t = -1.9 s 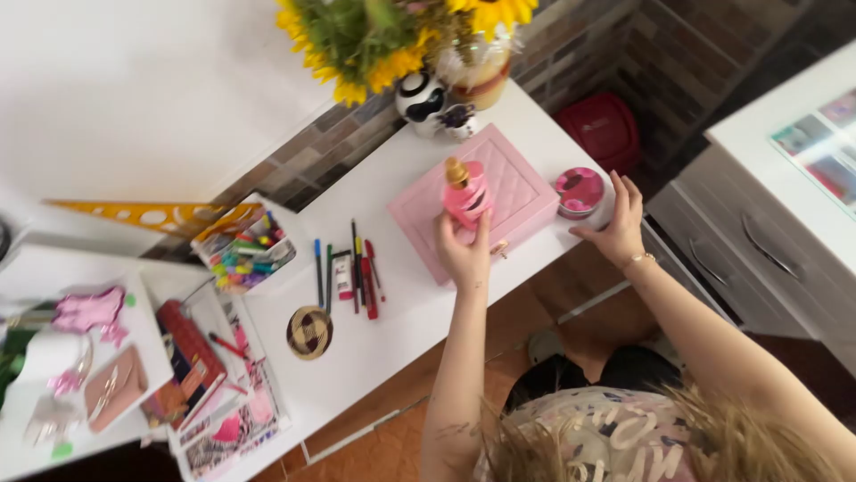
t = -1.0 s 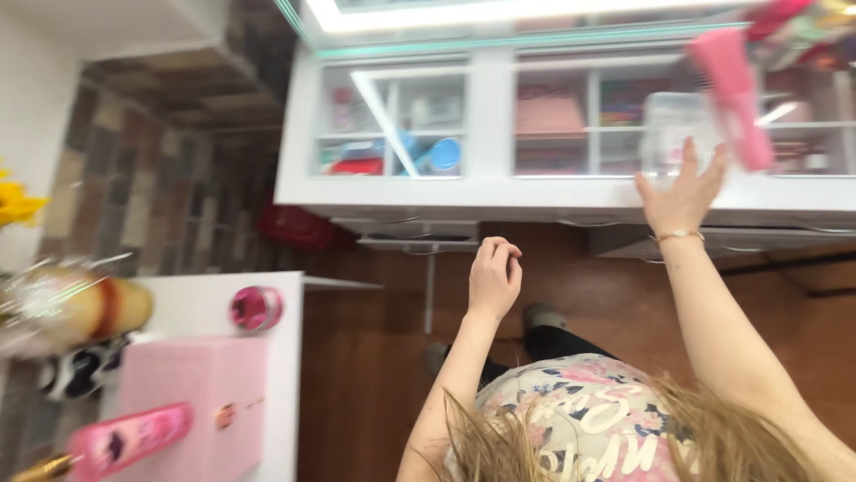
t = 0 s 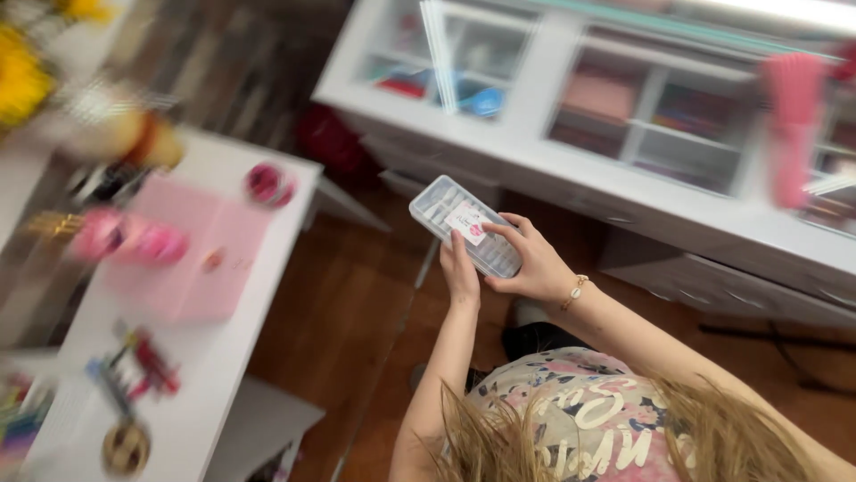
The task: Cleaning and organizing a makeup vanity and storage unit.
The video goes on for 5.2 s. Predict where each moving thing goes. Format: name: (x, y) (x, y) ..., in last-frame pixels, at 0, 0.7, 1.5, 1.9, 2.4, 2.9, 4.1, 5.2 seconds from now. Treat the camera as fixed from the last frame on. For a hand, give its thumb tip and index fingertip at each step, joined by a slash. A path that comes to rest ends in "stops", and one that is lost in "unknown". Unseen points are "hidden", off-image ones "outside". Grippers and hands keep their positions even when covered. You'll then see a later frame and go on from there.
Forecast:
clear plastic box with label: (464, 228) (247, 343) (234, 361) stops
pink hairbrush: (792, 123) (792, 123) (792, 123) (792, 123) outside (706, 218) (619, 203) (852, 143)
left hand: (454, 231)/(461, 219) (290, 437)/(312, 426) (428, 296)/(445, 304) (527, 269)/(542, 282) (623, 255)/(626, 263) (645, 151)/(641, 153) (587, 169)/(591, 185) (394, 222)/(410, 226)
right hand: (491, 283)/(486, 226) (297, 369)/(276, 331) (528, 302)/(532, 278) (742, 252)/(781, 239) (809, 179)/(800, 168) (704, 267)/(708, 233) (613, 256)/(611, 229) (792, 203)/(837, 180)

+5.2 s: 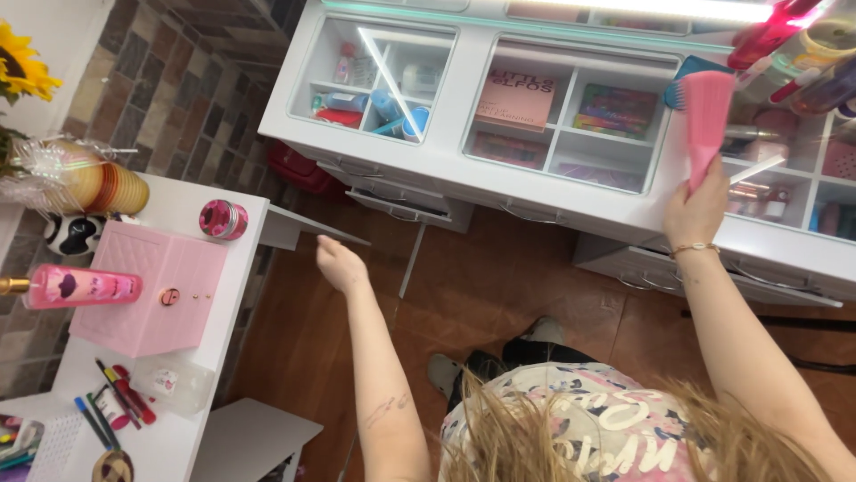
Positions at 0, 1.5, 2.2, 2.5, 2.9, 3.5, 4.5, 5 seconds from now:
red trash bin swing lid: (297, 169) (297, 169) (297, 169) (297, 169) (297, 169) (297, 169) (306, 190) (304, 183)
left hand: (319, 235)/(339, 237) (290, 268)/(304, 269) (329, 197)/(341, 192) (358, 207)/(368, 207) (322, 202)/(313, 202) (285, 154)/(285, 153) (325, 204)/(332, 204) (326, 202)/(328, 198)
right hand: (686, 182)/(722, 157) (347, 278)/(349, 277) (340, 203)/(350, 208) (354, 213)/(367, 205) (327, 188)/(330, 189) (298, 150)/(286, 134) (326, 160)/(330, 160) (305, 143)/(312, 145)

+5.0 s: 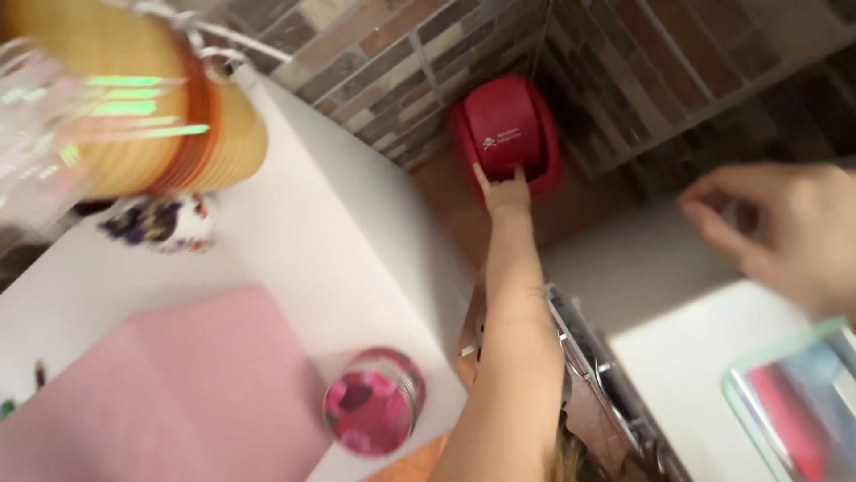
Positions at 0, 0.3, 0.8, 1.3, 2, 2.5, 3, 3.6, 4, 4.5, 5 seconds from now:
red trash bin swing lid: (504, 129) (564, 125) (564, 125) (564, 125) (564, 125) (564, 125) hidden hidden hidden hidden hidden
left hand: (515, 183)/(517, 167) (554, 191)/(548, 186) outside outside outside outside outside outside outside outside outside
right hand: (689, 198)/(684, 197) (741, 191)/(755, 186) outside outside outside outside outside outside outside outside outside

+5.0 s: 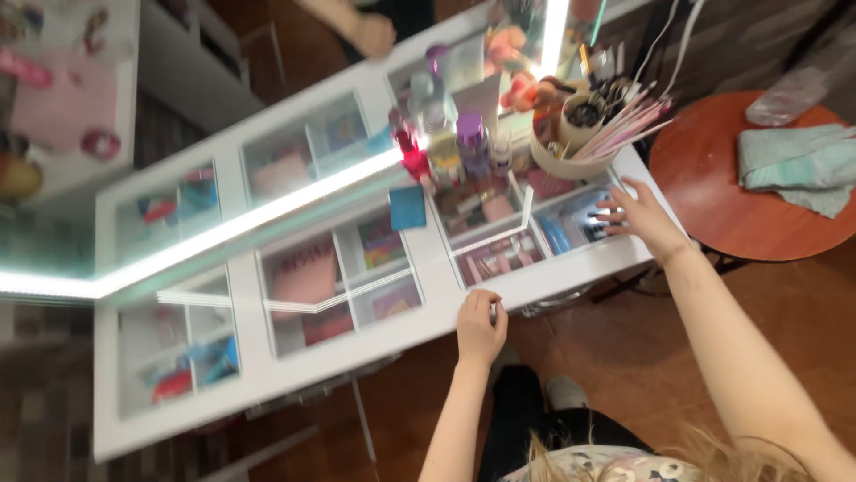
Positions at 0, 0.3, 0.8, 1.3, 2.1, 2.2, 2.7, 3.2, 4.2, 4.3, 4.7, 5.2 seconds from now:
cream makeup brush holder: (576, 137) (572, 135) (613, 170) (608, 336) outside outside outside outside outside stops
small white bottle with clear cap: (502, 150) (502, 150) (502, 150) (502, 150) (502, 150) (502, 150) (502, 150) (502, 150) (502, 150) (502, 150) (502, 150) (512, 211)
left hand: (499, 305)/(496, 301) (489, 286)/(487, 282) (504, 285)/(502, 282) (533, 383)/(530, 378) outside outside outside outside outside outside (464, 480)/(468, 469) (470, 372)/(474, 361)
right hand: (615, 188)/(620, 179) (602, 154)/(621, 148) (641, 183)/(621, 191) (642, 299)/(617, 286) outside outside outside outside outside outside (544, 305)/(542, 292) (507, 238)/(512, 223)

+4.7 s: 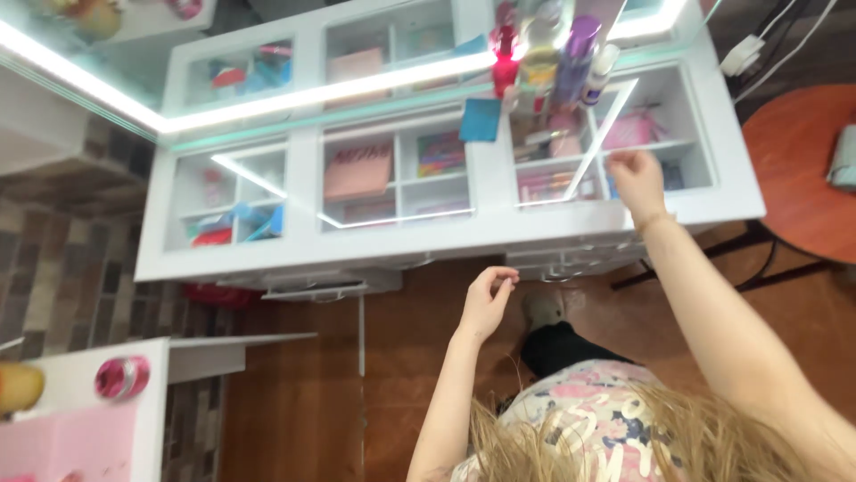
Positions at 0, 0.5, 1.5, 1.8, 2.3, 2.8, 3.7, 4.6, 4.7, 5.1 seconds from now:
small white bottle with clear cap: (598, 76) (587, 107) (482, 203) (477, 192) (444, 202) (413, 226) (381, 299) outside outside outside
purple body mist bottle: (574, 63) (574, 63) (563, 82) (552, 100) (467, 162) (443, 184) (392, 267) outside outside outside
small red cosmetic vial with white cap: (539, 104) (539, 104) (539, 104) (539, 104) (539, 104) (521, 108) (439, 202) (267, 479) outside outside
small pale pink cosmetic vial: hidden (499, 121) (499, 121) (499, 121) (499, 121) (499, 121) (435, 203) (281, 456) (256, 471) outside
left hand: (510, 281)/(514, 275) (531, 205)/(535, 199) (499, 186)/(487, 180) (494, 170)/(457, 150) (494, 192)/(466, 185) (468, 216)/(435, 211) (430, 287)/(400, 287) outside outside outside
right hand: (610, 163)/(610, 154) (589, 102)/(596, 91) (546, 108)/(570, 89) (547, 130)/(556, 116) (511, 147)/(504, 148) (511, 118)/(522, 112) (421, 201)/(426, 210) (284, 465)/(285, 460) (262, 474)/(261, 472) outside

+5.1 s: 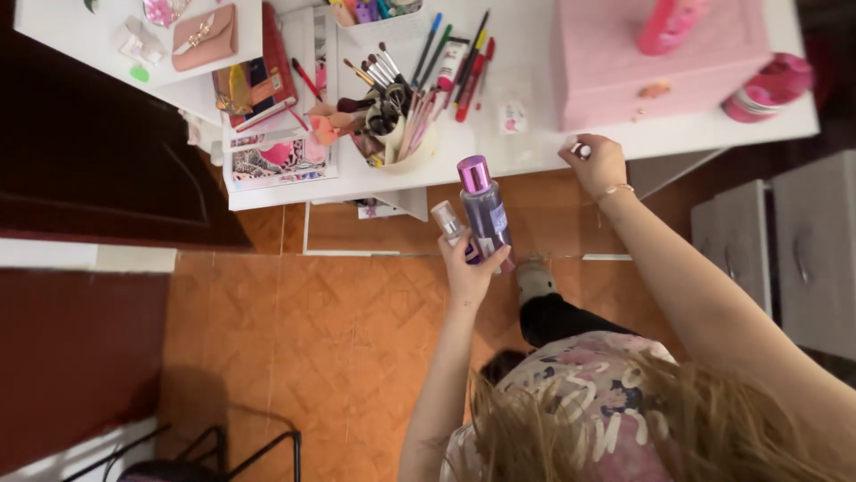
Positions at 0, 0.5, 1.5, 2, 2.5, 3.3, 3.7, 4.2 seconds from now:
small white bottle with clear cap: (453, 229) (431, 176) (402, 187) (383, 164) (419, 130) (419, 130) hidden hidden
purple body mist bottle: (486, 214) (458, 162) (465, 105) (499, 93) (499, 93) (499, 93) hidden hidden
small red cosmetic vial with white cap: (583, 151) (574, 119) (703, 29) (703, 29) (703, 29) (703, 29) (703, 29) hidden
small pale pink cosmetic vial: (571, 147) (550, 117) (532, 93) (532, 93) hidden hidden hidden hidden
left hand: (507, 249)/(477, 228) (487, 216)/(458, 198) (437, 213)/(397, 201) (418, 170)/(397, 161) (483, 197)/(471, 195) outside outside outside
right hand: (561, 152)/(573, 141) (558, 140)/(569, 121) (480, 150)/(498, 119) (537, 169)/(574, 120) (611, 193)/(638, 160) outside outside outside

